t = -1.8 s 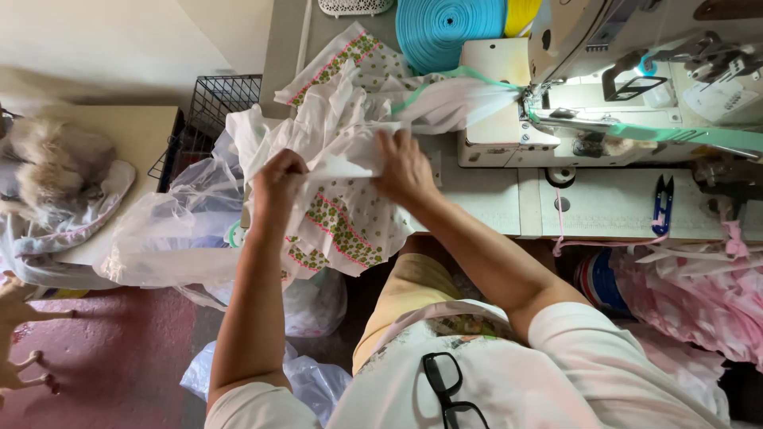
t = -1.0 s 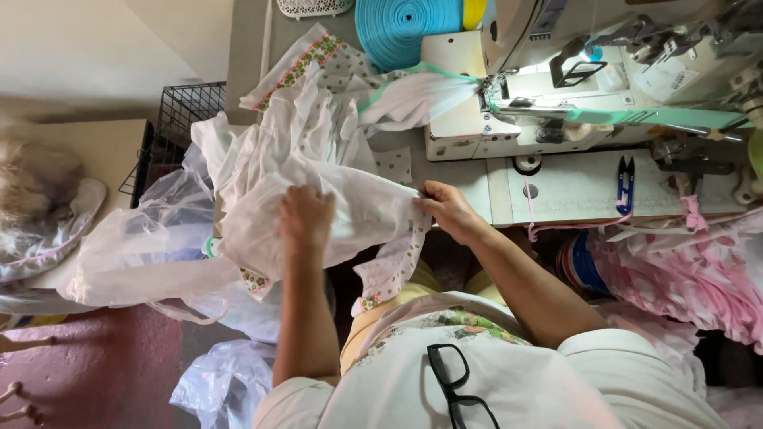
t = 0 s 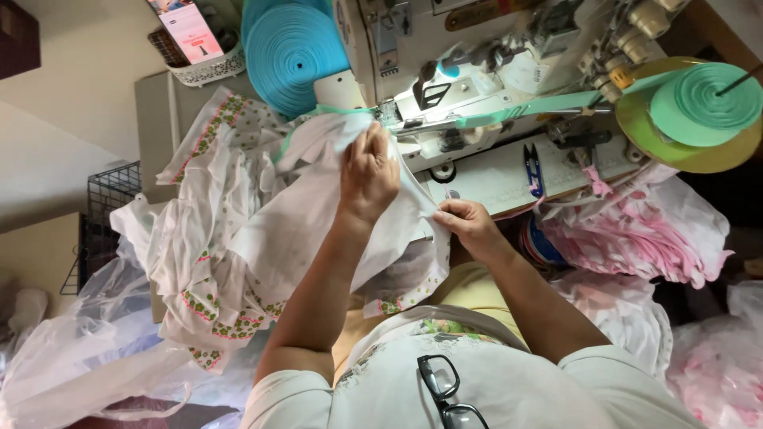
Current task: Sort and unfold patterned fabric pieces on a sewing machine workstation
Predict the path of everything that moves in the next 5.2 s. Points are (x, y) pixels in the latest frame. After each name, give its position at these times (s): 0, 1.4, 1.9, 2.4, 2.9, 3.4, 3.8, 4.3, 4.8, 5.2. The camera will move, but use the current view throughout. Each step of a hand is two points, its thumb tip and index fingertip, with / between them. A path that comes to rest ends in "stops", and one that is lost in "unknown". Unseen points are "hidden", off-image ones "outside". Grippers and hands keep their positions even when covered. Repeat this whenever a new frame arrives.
white floral garment piece with green trim: (346, 214) (390, 179) (372, 171) (346, 139) (334, 115) (313, 96) (351, 173) (367, 235) (311, 202) (352, 219)
left hand: (392, 154)/(382, 128) (377, 245)/(385, 240) (361, 230)/(364, 208) (339, 116)/(342, 96) (369, 130)/(368, 109) (328, 95)/(338, 71) (385, 223)/(386, 206) (396, 278)/(398, 271) (302, 219)/(298, 230) (373, 171)/(383, 146)
right hand: (433, 215)/(432, 222) (529, 179)/(524, 169) (419, 181)/(415, 187) (410, 176)/(407, 183) (404, 169)/(396, 153) (400, 166)/(392, 144) (387, 201)/(368, 200) (429, 222)/(445, 220) (357, 249)/(361, 224) (393, 219)/(389, 216)

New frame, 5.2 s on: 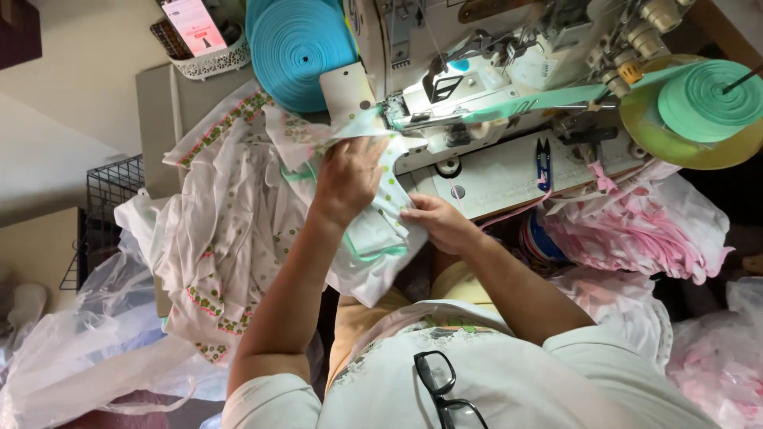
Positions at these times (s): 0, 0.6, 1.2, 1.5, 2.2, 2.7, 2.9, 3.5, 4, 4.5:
white floral garment piece with green trim: (358, 214) (380, 189) (369, 177) (366, 168) (368, 164) (358, 137) (345, 121) (323, 111) (328, 108) (328, 108)
white floral garment piece with green trim: hidden hidden hidden hidden hidden hidden hidden (218, 230) (252, 245) (234, 258)
left hand: (379, 166)/(389, 141) (375, 165)/(378, 159) (367, 129)/(363, 107) (365, 118)/(356, 87) (379, 255)/(387, 241) (351, 165)/(353, 168) (332, 131)/(339, 121) (220, 228)/(212, 221) (201, 273)/(192, 254) (91, 239)/(78, 228)
right hand: (399, 215)/(395, 211) (438, 183)/(439, 190) (412, 197)/(416, 204) (411, 192)/(415, 198) (427, 207)/(417, 176) (419, 172)/(411, 155) (411, 153)/(399, 144) (303, 195)/(287, 166) (235, 212)/(247, 147) (356, 233)/(322, 210)

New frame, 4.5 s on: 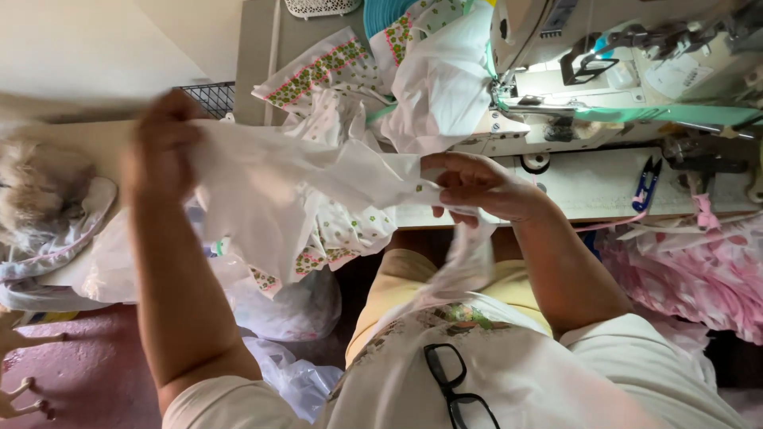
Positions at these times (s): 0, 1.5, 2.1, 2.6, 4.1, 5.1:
white floral garment piece with green trim: (322, 191) (356, 156) (443, 185) (454, 179) (473, 130) (459, 149)
left hand: (198, 139)/(190, 125) (272, 70)/(262, 107) (478, 138)/(491, 132) (481, 130)/(496, 107) (476, 182)/(485, 177) (428, 186)/(433, 164)
right hand: (447, 197)/(417, 166) (388, 175)/(408, 180) (488, 213)/(482, 209) (496, 199)/(491, 200) (500, 139)/(499, 146) (504, 164)/(498, 171)

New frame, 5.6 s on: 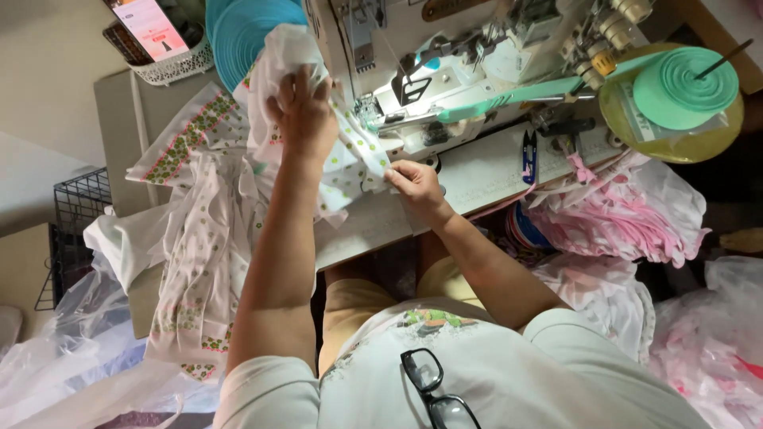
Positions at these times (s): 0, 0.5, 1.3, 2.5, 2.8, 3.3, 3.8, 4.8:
white floral garment piece with green trim: (328, 137) (319, 121) (306, 119) (335, 182) (340, 193) (363, 226) (368, 234) (335, 323)
blue thread snips: (528, 156) (528, 156) (488, 170) (357, 127) (378, 144) (398, 160) (433, 163) (495, 168)
left hand: (325, 111)/(329, 82) (365, 158)/(350, 134) (323, 132)/(319, 120) (351, 185)/(351, 175) (361, 222)/(363, 206) (347, 192)/(339, 155) (339, 211)/(345, 204) (276, 227)/(298, 208)
right hand: (386, 173)/(381, 177) (397, 202)/(387, 185) (492, 171)/(488, 173) (357, 139)/(354, 118) (377, 151)/(375, 138) (393, 166)/(387, 143) (359, 172)/(349, 157) (494, 141)/(497, 150)

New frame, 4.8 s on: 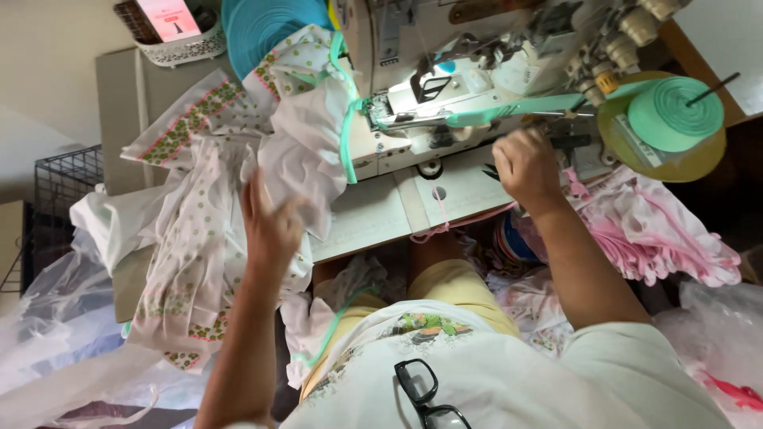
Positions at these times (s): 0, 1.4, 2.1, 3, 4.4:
white floral garment piece with green trim: (304, 125) (185, 111) (195, 95) stops
white floral garment piece with green trim: hidden (252, 227) (277, 217) (208, 231) (364, 197)
blue thread snips: (498, 175) (512, 185) stops
left hand: (280, 217)/(303, 200) (242, 247)/(249, 237) (272, 186)/(260, 166) (24, 129)/(28, 122) (340, 135)/(353, 134)
right hand: (500, 148)/(502, 157) (329, 203)/(326, 201) (313, 208)/(318, 204) (291, 260)/(254, 224) (378, 207)/(382, 207)

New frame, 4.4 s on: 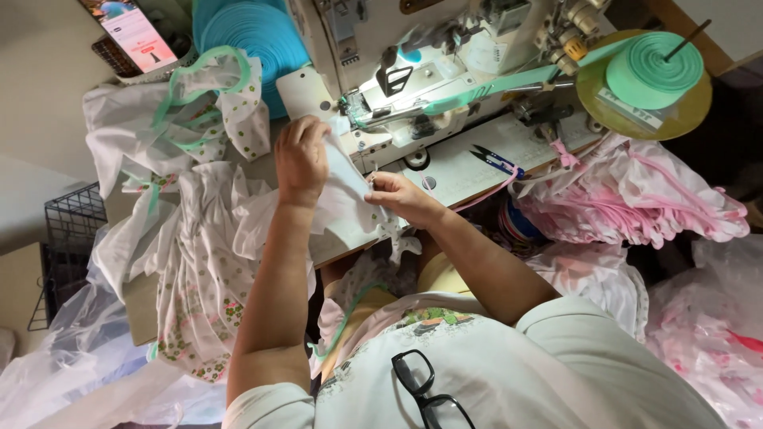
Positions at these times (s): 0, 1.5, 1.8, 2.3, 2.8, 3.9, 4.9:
white floral garment piece with green trim: (346, 191) (357, 190) (349, 174) (339, 154) (343, 154) (333, 159) (290, 98)
left hand: (316, 133)/(328, 131) (367, 153)/(356, 127) (339, 177)/(339, 170) (295, 152)/(284, 152) (358, 241)/(368, 235) (321, 183)/(319, 164) (278, 97)/(292, 71)
right hand: (359, 199)/(363, 198) (405, 204)/(404, 211) (396, 192)/(395, 199) (391, 194)/(393, 205) (366, 181)/(367, 179) (383, 177)/(382, 187) (358, 154)/(351, 138)

